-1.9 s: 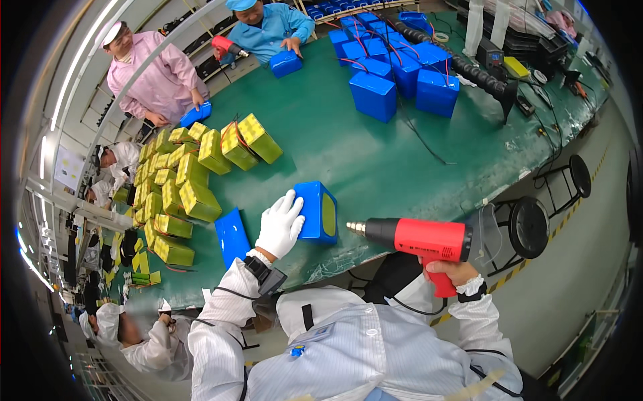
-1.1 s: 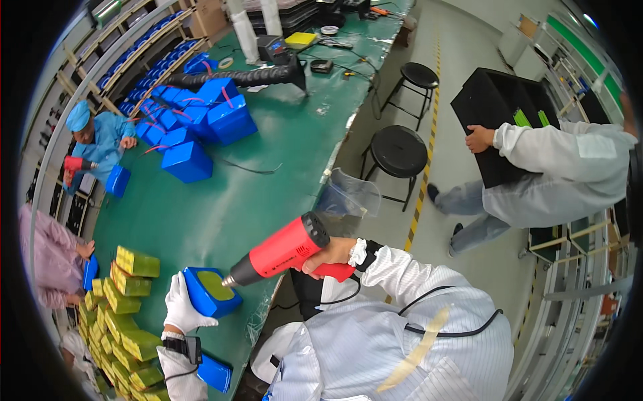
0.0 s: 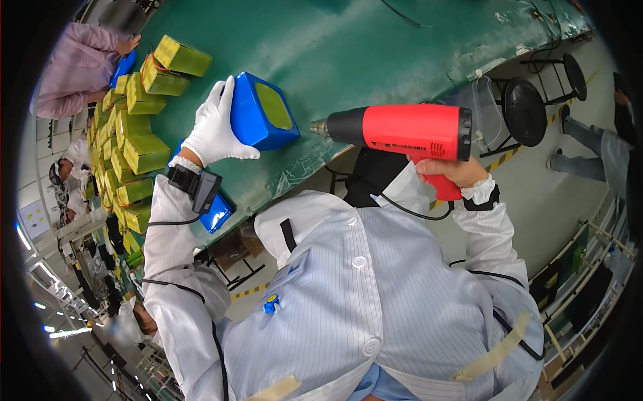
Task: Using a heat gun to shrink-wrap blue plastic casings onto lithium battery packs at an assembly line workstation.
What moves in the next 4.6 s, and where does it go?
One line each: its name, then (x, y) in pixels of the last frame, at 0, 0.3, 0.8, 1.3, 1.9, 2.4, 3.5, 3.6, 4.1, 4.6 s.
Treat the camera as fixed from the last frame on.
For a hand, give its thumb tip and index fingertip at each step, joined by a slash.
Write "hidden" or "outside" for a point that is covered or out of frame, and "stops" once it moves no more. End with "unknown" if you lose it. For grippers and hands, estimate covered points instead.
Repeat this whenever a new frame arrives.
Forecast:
red heat gun: (407, 131) (400, 104) (503, 107) (520, 85) (386, 70) (289, 84) (250, 107) (246, 111) (217, 131) (212, 133)
battery pack in blue shrink wrap: (262, 112) (264, 113) (299, 94) (308, 90) (238, 128) (250, 122) stops
left hand: (252, 152)/(228, 77) (252, 153)/(231, 77) (335, 108)/(332, 49) (368, 93)/(358, 91) (261, 167)/(264, 157) (273, 152)/(244, 140) (279, 169)/(257, 155) (280, 170)/(258, 155) (277, 170)/(256, 155) (274, 170)/(251, 153)
right hand: (418, 169)/(415, 155) (409, 143)/(396, 126) (492, 142)/(484, 121) (514, 142)/(500, 103) (412, 143)/(410, 94) (320, 153)/(330, 112) (271, 171)/(293, 123) (269, 177)/(290, 129) (243, 183)/(255, 145) (242, 186)/(253, 147)

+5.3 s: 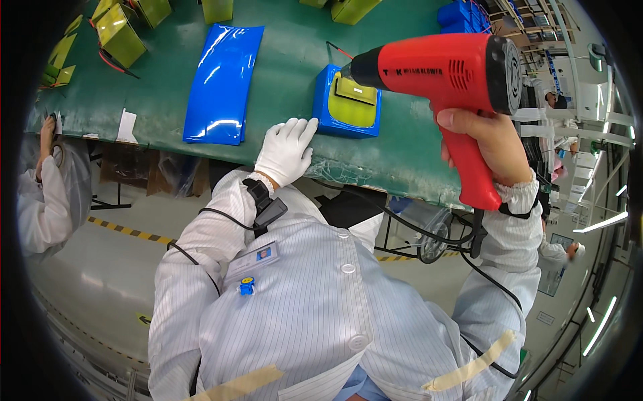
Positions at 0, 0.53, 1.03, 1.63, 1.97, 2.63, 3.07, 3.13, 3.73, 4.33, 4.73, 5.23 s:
red heat gun: (440, 71) (441, 57) (476, 91) (483, 107) (487, 107) (483, 154) (470, 163) (469, 161) (467, 155) (453, 135) (448, 81) (446, 71)
right hand: (441, 116)/(438, 103) (443, 101)/(438, 91) (474, 122)/(468, 114) (482, 137)/(471, 126) (482, 140)/(471, 126) (479, 197)/(473, 179) (466, 207)/(462, 190) (465, 207)/(461, 190) (466, 203)/(463, 187) (451, 186)/(447, 169) (446, 128)/(439, 111) (449, 114)/(438, 96)

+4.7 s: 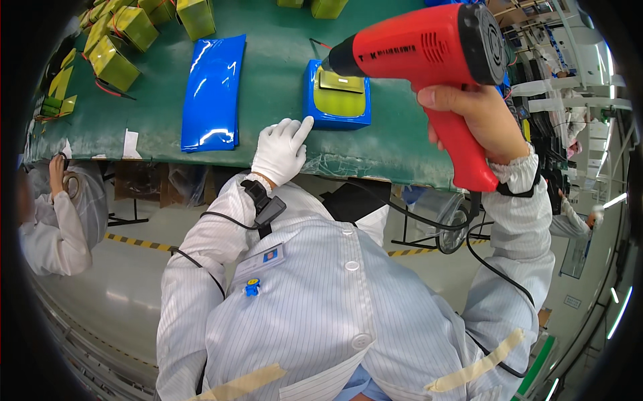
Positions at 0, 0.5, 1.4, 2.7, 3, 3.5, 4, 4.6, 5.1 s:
red heat gun: (416, 48) (412, 38) (489, 130) (493, 145) (492, 150) (486, 118) (484, 144) (480, 128) (477, 108)
battery pack in blue shrink wrap: (338, 95) (338, 95) (335, 96) (339, 92) (341, 91) (345, 91) (352, 96) (338, 95) (340, 95)
left hand: (300, 147)/(309, 119) (300, 147)/(308, 117) (311, 70)/(312, 60) (340, 126)/(358, 107) (332, 132)/(352, 112) (335, 132)/(349, 119) (330, 106)/(334, 78) (313, 96)/(313, 61) (311, 112)/(306, 73)
right hand: (421, 98)/(416, 83) (422, 82)/(412, 68) (488, 178)/(481, 155) (490, 184)/(485, 174) (489, 191)/(484, 182) (480, 155)/(473, 142) (479, 177)/(469, 161) (475, 155)/(463, 139) (469, 136)/(457, 122)

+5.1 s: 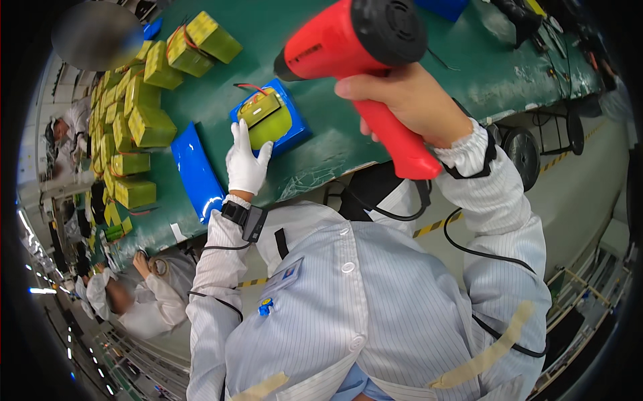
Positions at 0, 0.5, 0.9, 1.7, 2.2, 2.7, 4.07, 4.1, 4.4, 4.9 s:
red heat gun: (338, 45) (374, 171) (393, 200) (415, 188) (347, 177) (385, 147) (505, 138) (505, 138) (493, 134) (465, 121)
left hand: (269, 144)/(241, 120) (269, 167)/(254, 151) (273, 167)/(260, 153) (273, 173)/(255, 154) (272, 174)/(256, 155) (303, 162)/(286, 134) (309, 152)/(294, 121) (314, 150)/(299, 118) (285, 176)/(268, 146) (258, 146)/(249, 131)
right hand: (340, 95)/(340, 80) (380, 230)/(375, 200) (414, 243)/(408, 226) (432, 244)/(424, 227) (355, 246)/(350, 214) (383, 233)/(394, 164) (498, 213)/(467, 162) (497, 212)/(466, 162) (486, 206)/(453, 159) (465, 196)/(432, 148)

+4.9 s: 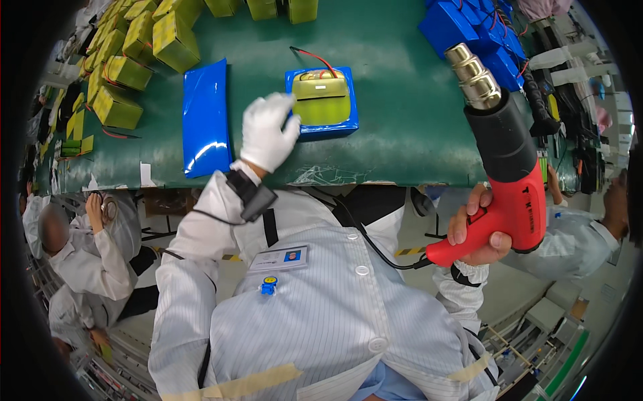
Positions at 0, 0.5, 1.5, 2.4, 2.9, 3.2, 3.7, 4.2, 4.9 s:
red heat gun: (514, 190) (515, 152) (389, 43) (479, 73) (499, 104) (495, 125) (491, 161) (473, 181) (439, 152)
left hand: (297, 119)/(294, 100) (300, 103)/(295, 73) (298, 112)/(293, 80) (303, 130)/(289, 90) (341, 116)/(341, 73) (329, 121)/(343, 77) (316, 135)/(338, 120) (299, 140)/(322, 122) (272, 123)/(290, 95)
right hand: (496, 237)/(483, 197) (508, 223)/(491, 164) (406, 98)/(404, 85) (485, 132)/(476, 110) (501, 156)/(490, 135) (498, 181)/(488, 158) (489, 218)/(477, 189) (473, 234)/(462, 203) (431, 214)/(430, 183)

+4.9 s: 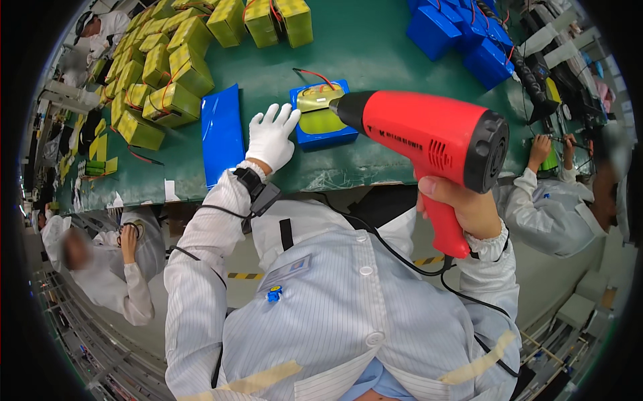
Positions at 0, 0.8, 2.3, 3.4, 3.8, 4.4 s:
red heat gun: (420, 131) (426, 82) (460, 176) (491, 164) (505, 168) (465, 196)
battery pack in blue shrink wrap: (323, 115) (324, 115) (325, 114) (330, 117) (315, 96) (319, 89)
left hand: (283, 137)/(296, 111) (288, 99)/(303, 83) (303, 147)/(313, 88) (324, 140)/(299, 97) (292, 95)/(296, 82) (313, 100)/(305, 57)
right hand: (421, 188)/(418, 162) (431, 129)/(428, 108) (457, 215)/(451, 195) (485, 197)/(476, 183) (497, 207)/(480, 185) (457, 231)/(450, 205)

